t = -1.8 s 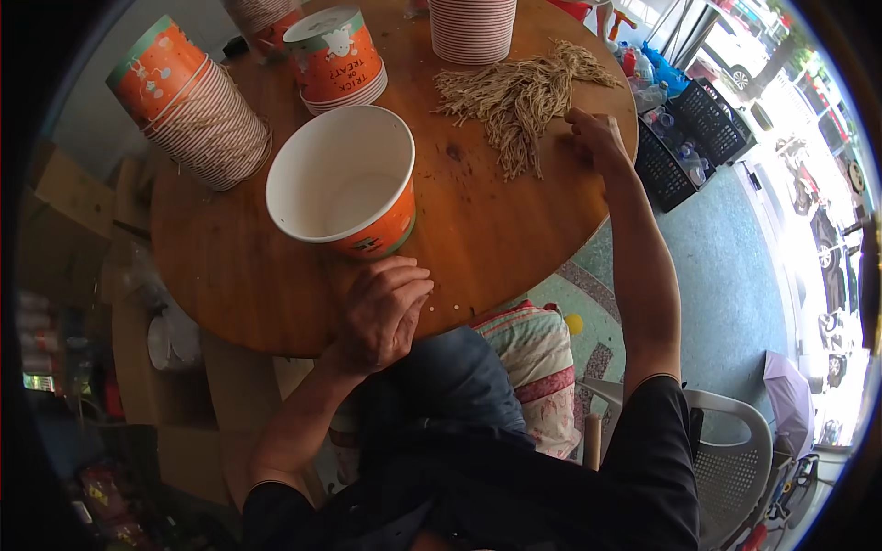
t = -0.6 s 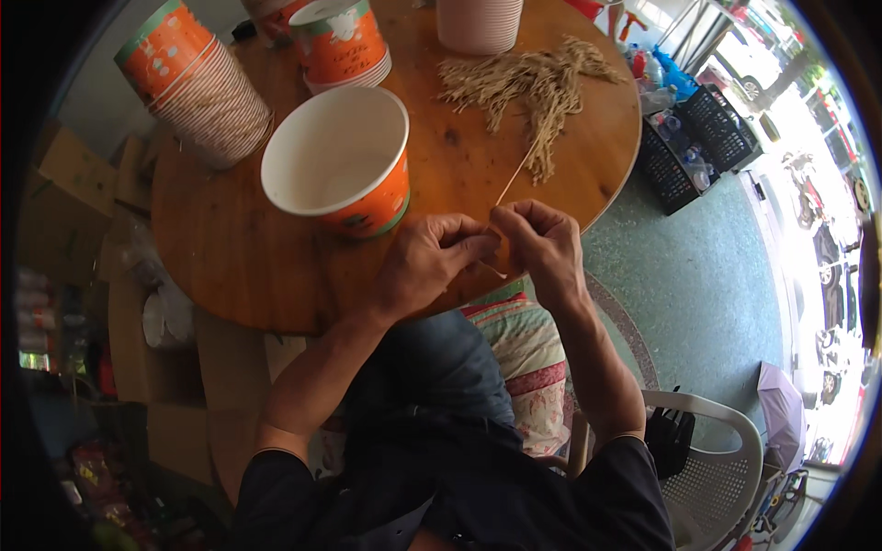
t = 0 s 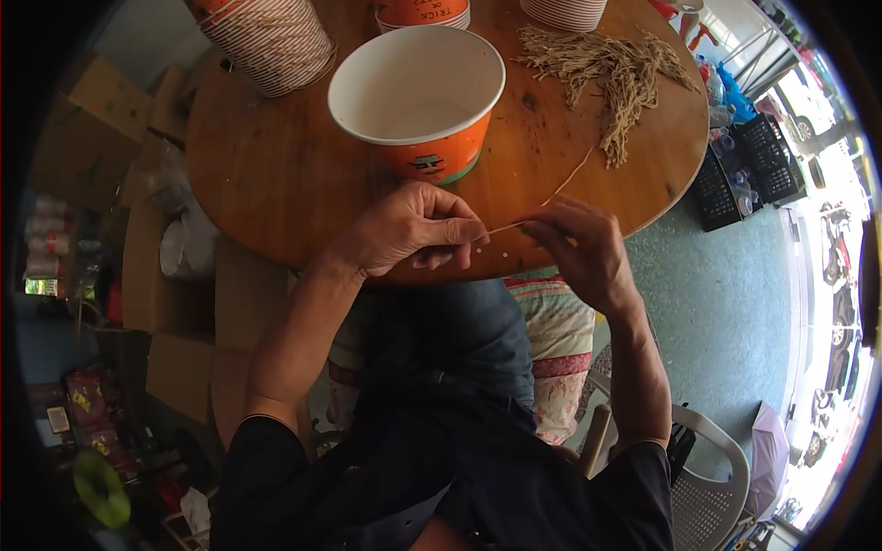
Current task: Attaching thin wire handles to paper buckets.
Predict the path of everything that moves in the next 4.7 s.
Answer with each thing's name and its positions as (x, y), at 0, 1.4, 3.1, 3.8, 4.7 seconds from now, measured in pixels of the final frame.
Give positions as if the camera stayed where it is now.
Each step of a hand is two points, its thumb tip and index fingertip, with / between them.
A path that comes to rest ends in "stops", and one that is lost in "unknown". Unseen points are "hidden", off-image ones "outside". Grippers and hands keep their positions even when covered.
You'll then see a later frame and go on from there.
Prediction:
thin tan wire handle: (543, 205) (565, 205) hidden (535, 184) (544, 184)
left hand: (482, 222)/(480, 239) (392, 140)/(394, 128) (427, 146)/(436, 97) (440, 143)/(443, 98) (446, 123)/(452, 120)
right hand: (530, 227)/(530, 221) (590, 185)/(578, 196) unknown

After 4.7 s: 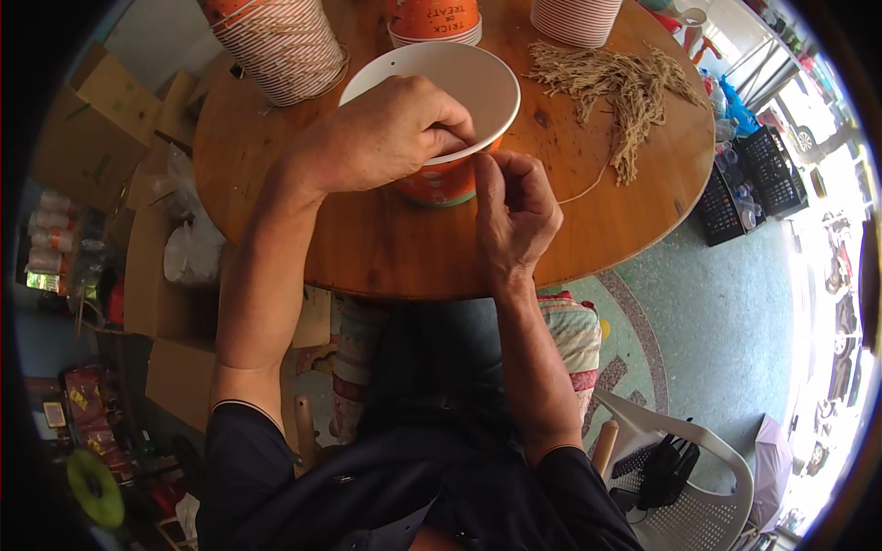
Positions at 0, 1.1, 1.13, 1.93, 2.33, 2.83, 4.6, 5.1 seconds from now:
orange Halloween paper bucket: (448, 121) (466, 127) (465, 126) (438, 140) (430, 139) (432, 139) (439, 99) (433, 100)
thin tan wire handle: (558, 204) (537, 175) (530, 182) (526, 128) (522, 129) (528, 126) (555, 186) (537, 196)
left hand: (464, 140)/(469, 137) (531, 120)/(522, 127) (530, 126)/(522, 131) (514, 135)/(507, 137) (511, 132)/(502, 117) (513, 132)/(512, 111) (384, 100)/(402, 85) (372, 100)/(386, 85)
right hand: (484, 160)/(488, 159) (560, 176)/(564, 146) (571, 169)/(568, 145) (512, 159)/(522, 136) (517, 155)/(523, 141) (516, 156)/(523, 143) (473, 160)/(475, 152) (466, 175)/(458, 167)

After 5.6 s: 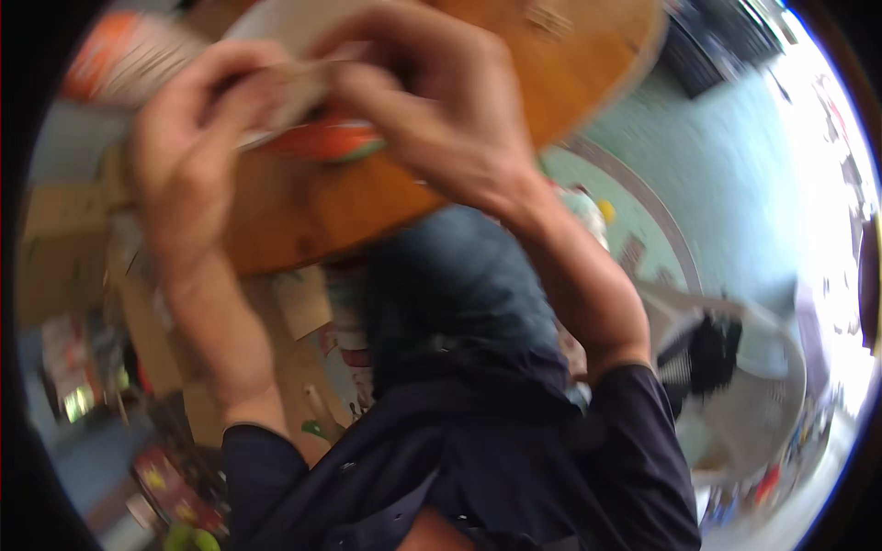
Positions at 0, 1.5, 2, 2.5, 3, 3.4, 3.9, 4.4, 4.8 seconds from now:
orange Halloween paper bucket: (314, 85) (263, 86) (219, 104) (232, 114) (371, 404) (393, 404) (409, 361) (407, 363) (407, 405)
thin tan wire handle: (320, 66) (346, 58) (335, 79) (378, 51) (403, 438) (345, 283) (370, 246) (395, 268) (394, 274)
left hand: (249, 85)/(262, 69) (282, 86)/(292, 55) (324, 87)/(306, 75) (280, 108)/(275, 112) (329, 416)/(320, 423) (279, 338)/(299, 330) (281, 299)/(329, 307) (300, 282)/(338, 301) (412, 372)/(389, 361)
right hand: (326, 79)/(307, 69) (360, 42)/(378, 40) (368, 52)/(379, 58) outside/(532, 51) (782, 460)/(654, 395) (729, 239)/(712, 199) (720, 166)/(693, 94) (397, 286)/(407, 289) (393, 294)/(399, 297)

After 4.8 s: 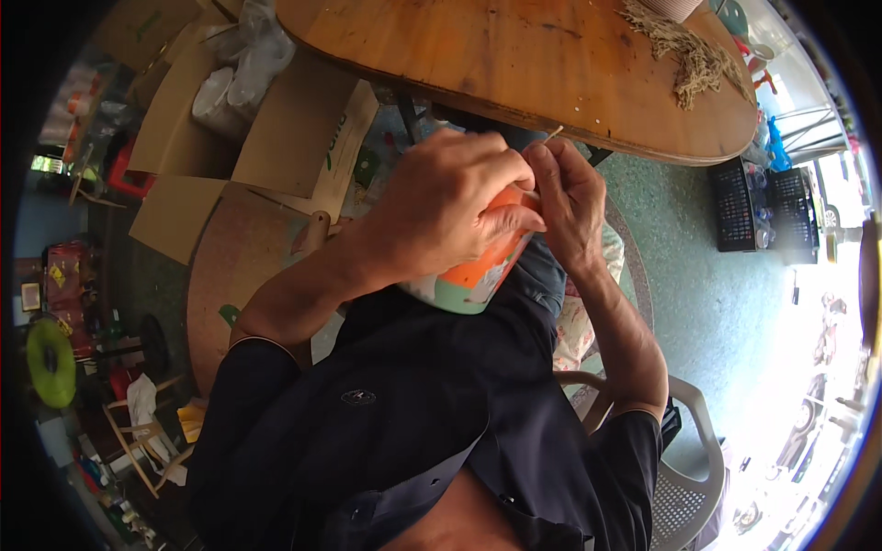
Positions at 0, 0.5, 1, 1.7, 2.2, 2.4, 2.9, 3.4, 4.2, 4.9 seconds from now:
orange Halloween paper bucket: (469, 245) (430, 234) (429, 233) (458, 202) (457, 203) (458, 202) (456, 210) (450, 211) (469, 212) (493, 232)
thin tan wire handle: (551, 136) (527, 186) (476, 218) (491, 210) (494, 212) (495, 211) (483, 225) (483, 232) (504, 172) (520, 214)
left hand: (521, 202)/(518, 176) (419, 190)/(416, 188) (429, 190)/(424, 183) (447, 189)/(441, 179) (453, 196)/(445, 185) (459, 200)/(448, 188) (458, 196)/(472, 188) (480, 218)/(486, 215) (470, 214)/(473, 217) (518, 192)/(509, 192)
right hand: (542, 146)/(532, 158) (573, 161)/(551, 173) (491, 228)/(480, 231) (508, 228)/(504, 234) (506, 225)/(504, 234) (508, 223)/(504, 232) (504, 227)/(495, 227) (499, 231)/(492, 232) (523, 210)/(524, 197) (547, 208)/(552, 201)

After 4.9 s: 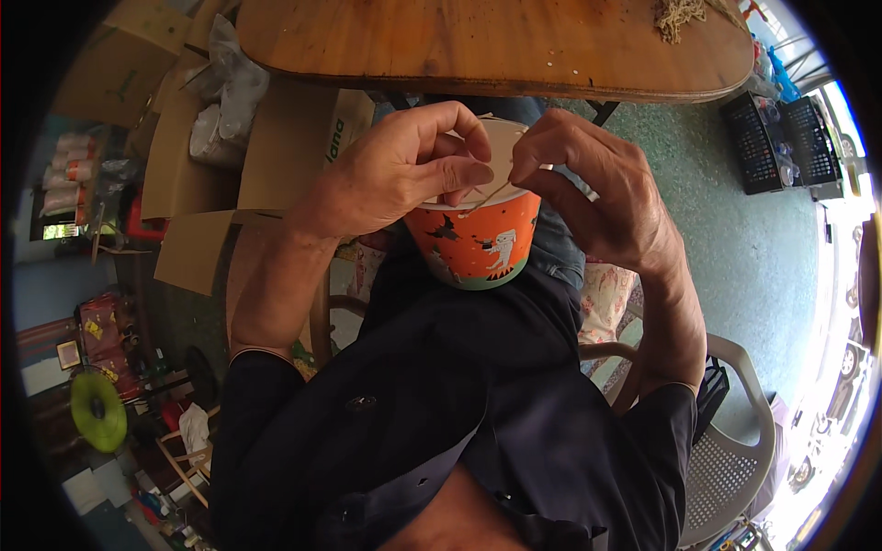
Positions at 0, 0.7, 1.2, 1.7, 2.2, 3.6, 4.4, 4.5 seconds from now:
thin tan wire handle: (499, 189) (481, 154) (478, 178) (478, 183) (485, 173) (478, 170) stops
left hand: (492, 166)/(486, 167) (486, 158)/(480, 169) (470, 160)/(466, 158) (449, 188)/(443, 161) (469, 156)/(471, 125) (471, 173)/(471, 139) (460, 171)/(459, 136) (467, 167)/(463, 137)
right hand: (526, 176)/(528, 168) (520, 175)/(503, 162) (498, 177)/(506, 171) (502, 187)/(508, 179) (503, 182)/(505, 170) (491, 182)/(494, 180) stops

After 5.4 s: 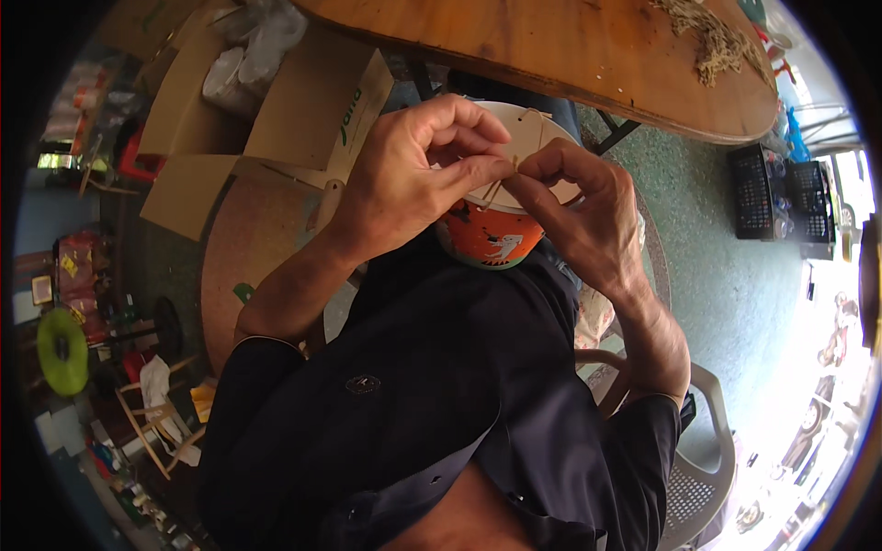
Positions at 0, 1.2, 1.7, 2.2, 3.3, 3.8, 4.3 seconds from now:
left hand: (503, 160)/(498, 139) (500, 173)/(502, 157) (498, 161)/(494, 149) (504, 167)/(501, 146) (497, 151)/(496, 136) (500, 151)/(505, 145) (492, 148)/(495, 147)
right hand: (517, 183)/(525, 178) (512, 179)/(520, 179) (507, 179)/(515, 169) (520, 167)/(521, 164) stops

